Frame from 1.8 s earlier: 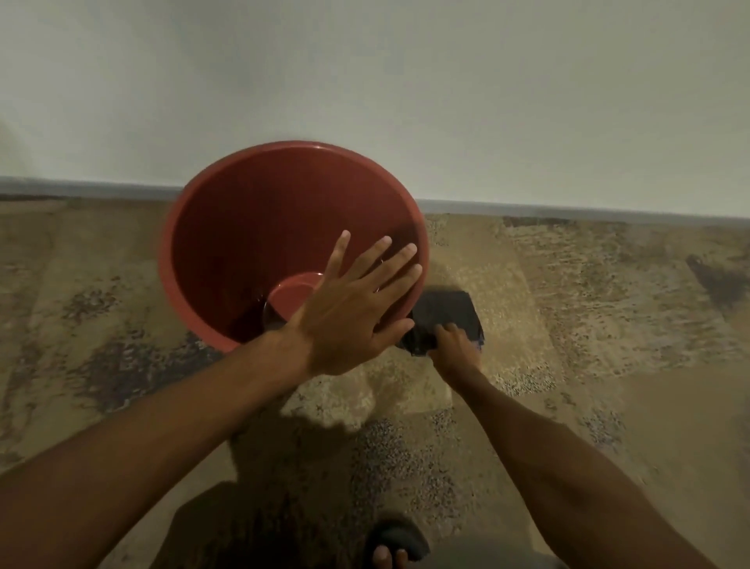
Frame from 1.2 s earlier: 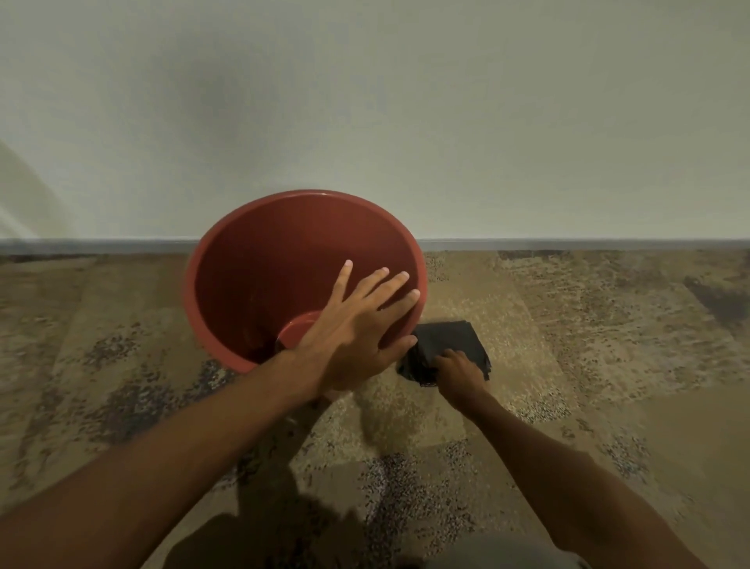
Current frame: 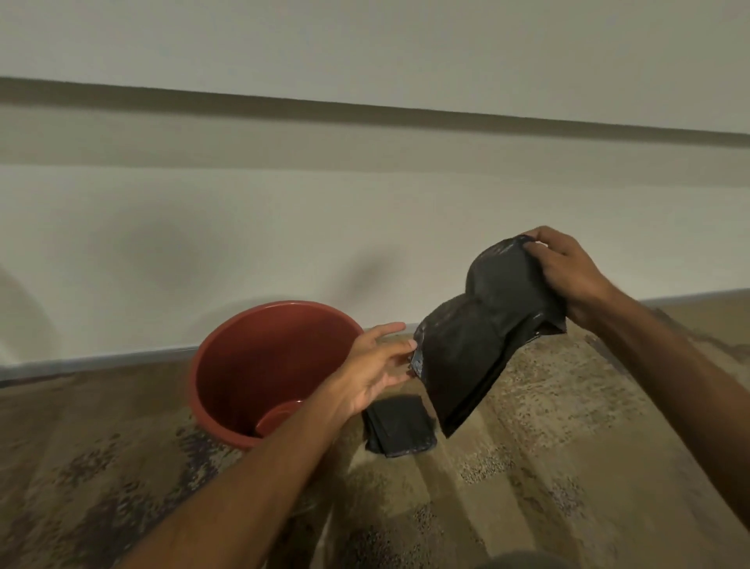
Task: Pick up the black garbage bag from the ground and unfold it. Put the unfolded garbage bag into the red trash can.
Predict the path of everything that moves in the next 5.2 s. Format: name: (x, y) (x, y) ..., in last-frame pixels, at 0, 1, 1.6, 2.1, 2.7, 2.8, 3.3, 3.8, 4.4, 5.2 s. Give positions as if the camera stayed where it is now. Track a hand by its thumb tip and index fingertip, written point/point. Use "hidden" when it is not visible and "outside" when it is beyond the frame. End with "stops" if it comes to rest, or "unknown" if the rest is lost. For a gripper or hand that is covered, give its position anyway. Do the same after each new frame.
black garbage bag: (486, 323) (431, 404) (414, 419) (420, 407) (472, 366) (469, 371) (457, 372) (436, 371) (327, 236) (279, 351)
left hand: (418, 352)/(409, 330) (431, 329)/(424, 318) (432, 368)/(434, 342) (355, 336)/(370, 323) (354, 326)/(345, 325) (370, 319)/(348, 324) (329, 340)/(346, 317) (303, 357)/(306, 290) (104, 164)/(125, 90) (127, 397)/(149, 320)
right hand: (527, 242)/(512, 247) (487, 338)/(485, 325) (427, 323)/(443, 300) (473, 347)/(463, 322) (554, 332)/(569, 324) (537, 341)/(566, 334) (553, 305)/(531, 309) (523, 337)/(522, 251) (461, 158)/(452, 49) (378, 340)/(361, 275)

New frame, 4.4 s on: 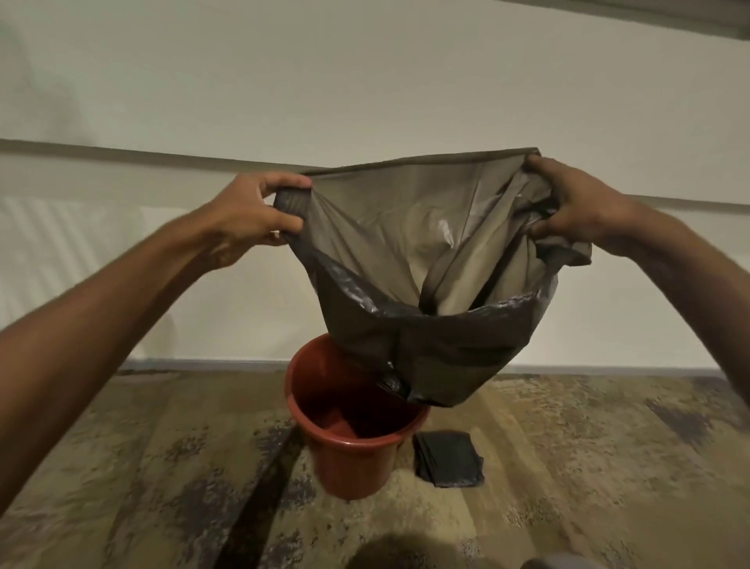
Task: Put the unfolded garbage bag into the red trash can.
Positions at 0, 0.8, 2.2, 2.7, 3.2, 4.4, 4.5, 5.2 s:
black garbage bag: (424, 282) (368, 365) (360, 380) (363, 383) (363, 381) (361, 391) stops
left hand: (301, 229)/(317, 185) (265, 385)/(281, 330) (292, 350)/(304, 351) (282, 377)/(292, 372) (284, 365)/(293, 379) (280, 423)/(279, 412) (283, 419)/(285, 414) (287, 445)/(294, 431)
right hand: (529, 233)/(525, 159) (448, 366)/(437, 312) (398, 335)/(393, 344) (421, 354)/(414, 348) (415, 360)/(426, 378) (419, 423)/(426, 423) (423, 438)/(427, 424) (445, 445)/(441, 427)

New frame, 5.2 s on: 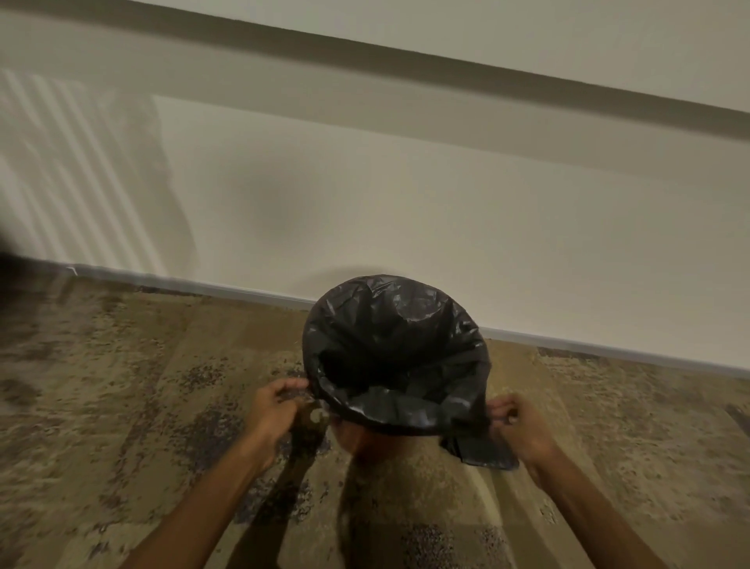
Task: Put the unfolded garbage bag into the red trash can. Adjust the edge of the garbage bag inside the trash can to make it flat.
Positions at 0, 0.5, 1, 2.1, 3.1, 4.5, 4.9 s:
left hand: (302, 401)/(311, 386) (348, 391)/(327, 363) (352, 396)/(330, 367) (337, 389)/(327, 365) (355, 410)/(352, 392) (321, 361)/(323, 357) (314, 278)/(309, 282)
right hand: (491, 433)/(488, 410) (395, 381)/(372, 363) (394, 389)/(363, 364) (485, 370)/(481, 364) (464, 406)/(456, 391) (474, 356)/(459, 354) (464, 268)/(461, 293)

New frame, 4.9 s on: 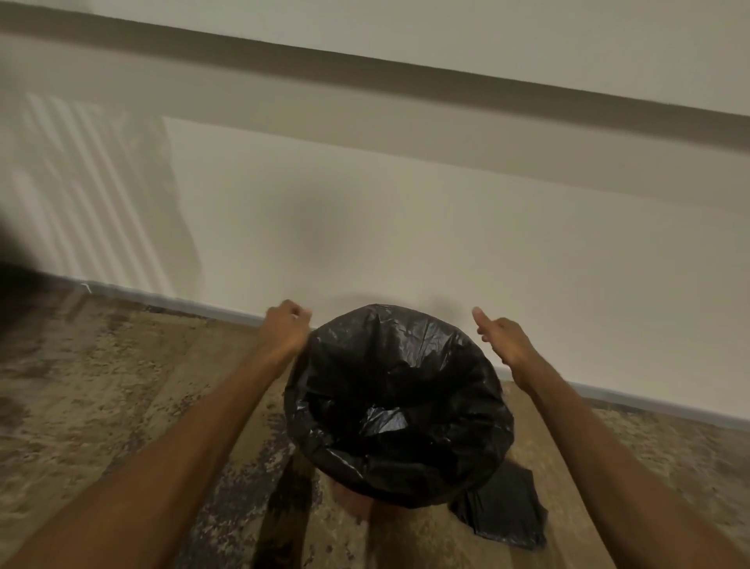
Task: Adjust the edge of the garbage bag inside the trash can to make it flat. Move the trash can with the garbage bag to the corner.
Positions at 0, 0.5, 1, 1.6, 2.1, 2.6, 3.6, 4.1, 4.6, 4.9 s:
black garbage bag: (398, 405) (395, 409) (394, 404) (393, 403) (387, 404) (389, 399) (335, 343) (86, 315) outside outside
red plastic trash can: (366, 500) (366, 500) (366, 500) (366, 500) (366, 500) (372, 501) (337, 367) (95, 333) outside outside
left hand: (308, 309)/(304, 313) (321, 328)/(320, 336) (310, 328)/(301, 342) (330, 443)/(327, 439) (318, 434)/(313, 428) (315, 416)/(302, 417) (232, 386)/(224, 379) outside outside outside
right hand: (479, 305)/(476, 333) (471, 328)/(467, 344) (500, 352)/(513, 382) (470, 462)/(467, 449) (483, 442)/(477, 442) (471, 430)/(473, 448) (430, 389)/(435, 367) (176, 341)/(188, 325) (49, 324)/(84, 318) (37, 321)/(66, 313)

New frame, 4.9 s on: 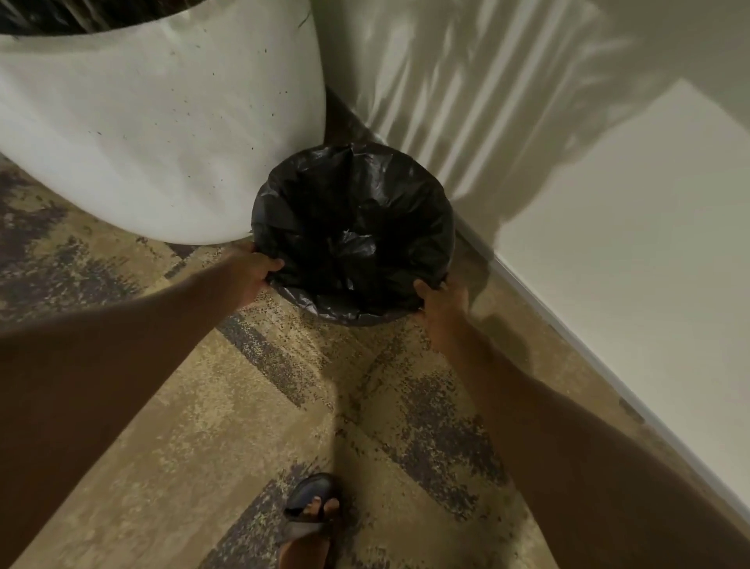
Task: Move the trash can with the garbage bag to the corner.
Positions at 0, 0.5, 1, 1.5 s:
left hand: (286, 264)/(277, 251) (284, 259)/(278, 245) (288, 240)/(280, 243) (301, 223)/(263, 197)
right hand: (413, 283)/(426, 272) (408, 275)/(423, 265) (412, 258)/(423, 269) (426, 262)/(443, 256)

